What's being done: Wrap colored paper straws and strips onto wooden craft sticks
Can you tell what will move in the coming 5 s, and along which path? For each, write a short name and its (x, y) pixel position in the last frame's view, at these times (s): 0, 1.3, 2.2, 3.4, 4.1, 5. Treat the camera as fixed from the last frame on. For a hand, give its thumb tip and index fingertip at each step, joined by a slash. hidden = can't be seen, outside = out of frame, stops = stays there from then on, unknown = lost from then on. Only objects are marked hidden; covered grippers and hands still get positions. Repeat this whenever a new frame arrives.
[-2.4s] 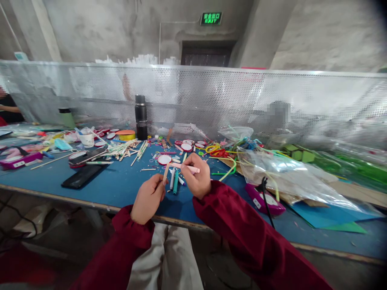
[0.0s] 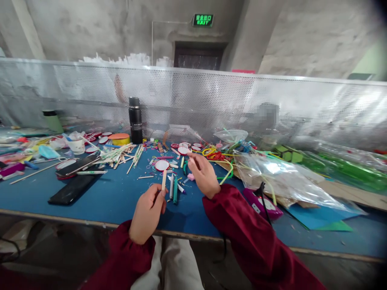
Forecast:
pink marker: (193, 160) (179, 191) (179, 197) (179, 197) (179, 197) hidden
white marker: (171, 186) (171, 186) (171, 186) (177, 184) (201, 204) (183, 209)
left hand: (165, 189)/(167, 194) (163, 189)/(166, 192) (161, 187)/(163, 193) (160, 187)/(162, 190) (165, 193)/(166, 203) (172, 196)/(168, 207)
right hand: (190, 162)/(186, 156) (178, 189)/(179, 185) (167, 185)/(170, 188) (178, 181)/(179, 182) (198, 194)/(196, 196) (177, 198)/(177, 203)

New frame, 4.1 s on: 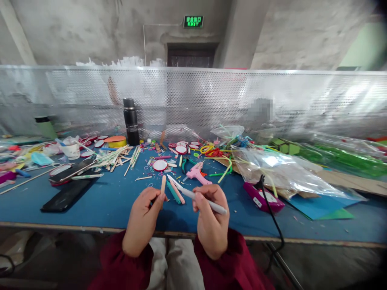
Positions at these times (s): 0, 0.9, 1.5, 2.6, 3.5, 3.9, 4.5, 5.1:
white marker: (201, 201) (181, 207) stops
left hand: (164, 192)/(165, 203) (171, 195)/(167, 206) stops
right hand: (197, 191)/(195, 193) (176, 196)/(176, 201) stops

